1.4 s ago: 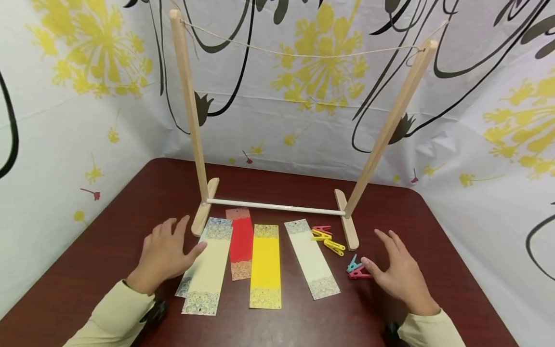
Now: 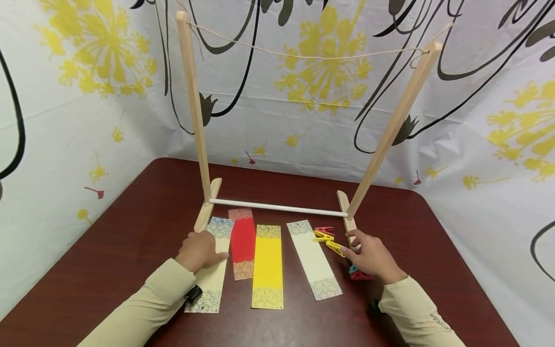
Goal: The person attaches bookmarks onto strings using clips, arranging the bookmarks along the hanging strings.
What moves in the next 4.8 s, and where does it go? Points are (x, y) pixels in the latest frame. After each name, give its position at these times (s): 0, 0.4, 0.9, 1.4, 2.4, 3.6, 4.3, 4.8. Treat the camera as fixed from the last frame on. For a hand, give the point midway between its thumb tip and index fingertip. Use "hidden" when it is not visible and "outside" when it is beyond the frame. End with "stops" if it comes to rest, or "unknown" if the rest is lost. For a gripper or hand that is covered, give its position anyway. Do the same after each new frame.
beige bookmark with patterned ends: (212, 267) (208, 267) (209, 266) (206, 265) (210, 249) (227, 178) (226, 153) (224, 142)
left hand: (222, 255) (220, 253) (218, 251) (210, 241) (215, 226) (226, 165) (223, 139) (223, 129)

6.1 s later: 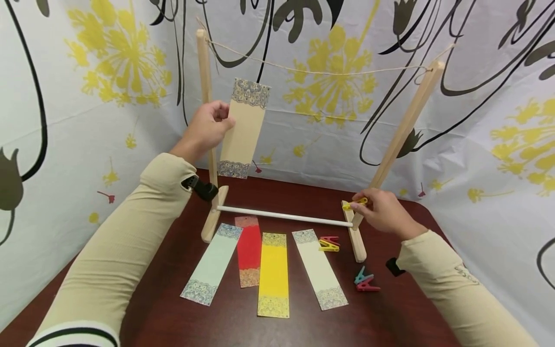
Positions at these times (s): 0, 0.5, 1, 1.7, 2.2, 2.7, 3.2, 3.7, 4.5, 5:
beige bookmark with patterned ends: (243, 129) (245, 120) (243, 114) (242, 108) (244, 104) (243, 102) (243, 100) (241, 97) stops
yellow clothespin: (354, 204) (347, 174) (340, 151) (324, 95) (300, 64) (281, 51) (263, 42) (256, 38) (247, 55) (245, 57)
left hand: (240, 118) (240, 111) (239, 102) (238, 96) (239, 94) (236, 91) (233, 88) stops
right hand: (357, 204) (351, 174) (346, 150) (328, 91) (306, 55) (288, 41) (268, 28) (262, 24) (251, 40) (250, 41)

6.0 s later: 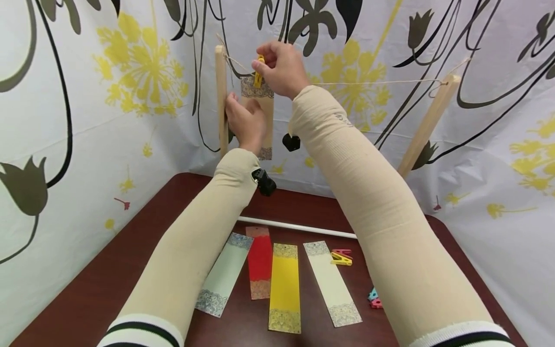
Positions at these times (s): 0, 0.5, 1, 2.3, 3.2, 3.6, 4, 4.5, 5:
beige bookmark with patterned ends: (263, 115) (253, 106) (259, 127) stops
left hand: (247, 96) (251, 94) (253, 94) (247, 149) (239, 194) (237, 205) (237, 217) (234, 225) (234, 241)
right hand: (259, 58) (262, 60) (276, 61) (346, 130) (368, 178) (369, 190) (368, 203) (365, 213) (363, 225)

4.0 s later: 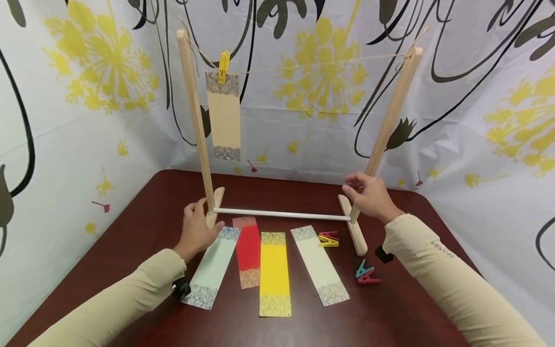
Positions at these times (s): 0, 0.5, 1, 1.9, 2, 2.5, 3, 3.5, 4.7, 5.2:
pale green bookmark with blue patterned ends: (214, 266) (214, 266) (214, 266) (214, 268) (214, 268) (214, 268) (211, 264) (211, 256) (232, 219) (238, 206)
left hand: (219, 211) (217, 219) (217, 235) (222, 255) (222, 255) (222, 254) (215, 248) (220, 240) (237, 206) (242, 196)
right hand: (349, 186) (347, 196) (345, 209) (338, 225) (337, 227) (336, 229) (334, 233) (333, 237) (331, 244) (331, 244)

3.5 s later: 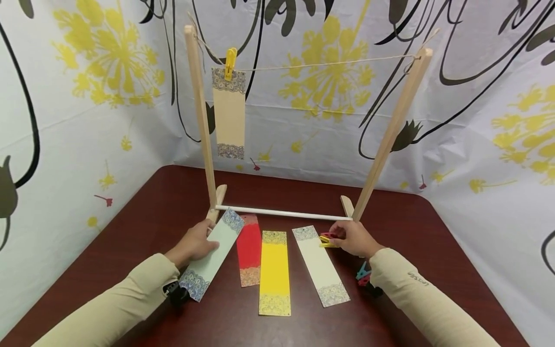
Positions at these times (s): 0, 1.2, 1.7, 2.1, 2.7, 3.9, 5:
pale green bookmark with blue patterned ends: (212, 254) (234, 217) (241, 205) (245, 195) (255, 182) (264, 160) (268, 135)
yellow clothespin: (329, 242) (328, 242) (328, 242) (327, 240) (325, 230) (326, 192) (325, 136)
left hand: (222, 238) (240, 205) (246, 195) (250, 186) (257, 176) (265, 154) (267, 130)
right hand: (335, 238) (333, 245) (334, 246) (333, 244) (333, 234) (327, 194) (327, 125)

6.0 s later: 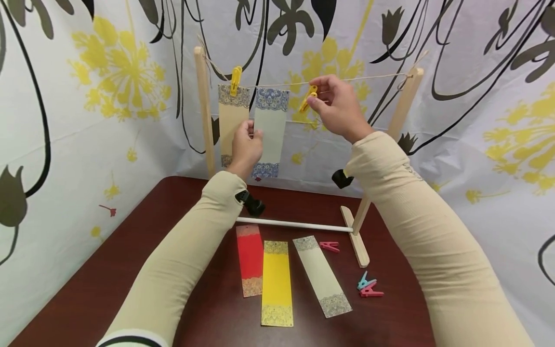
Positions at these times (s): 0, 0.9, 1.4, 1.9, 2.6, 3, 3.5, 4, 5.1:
yellow clothespin: (308, 99) (290, 74) (279, 74) (275, 81) (273, 85) (273, 85) (274, 86) (273, 95) (273, 95)
right hand: (314, 92) (296, 64) (287, 63) (283, 69) (279, 74) (277, 74) (277, 74) (275, 75) (299, 80)

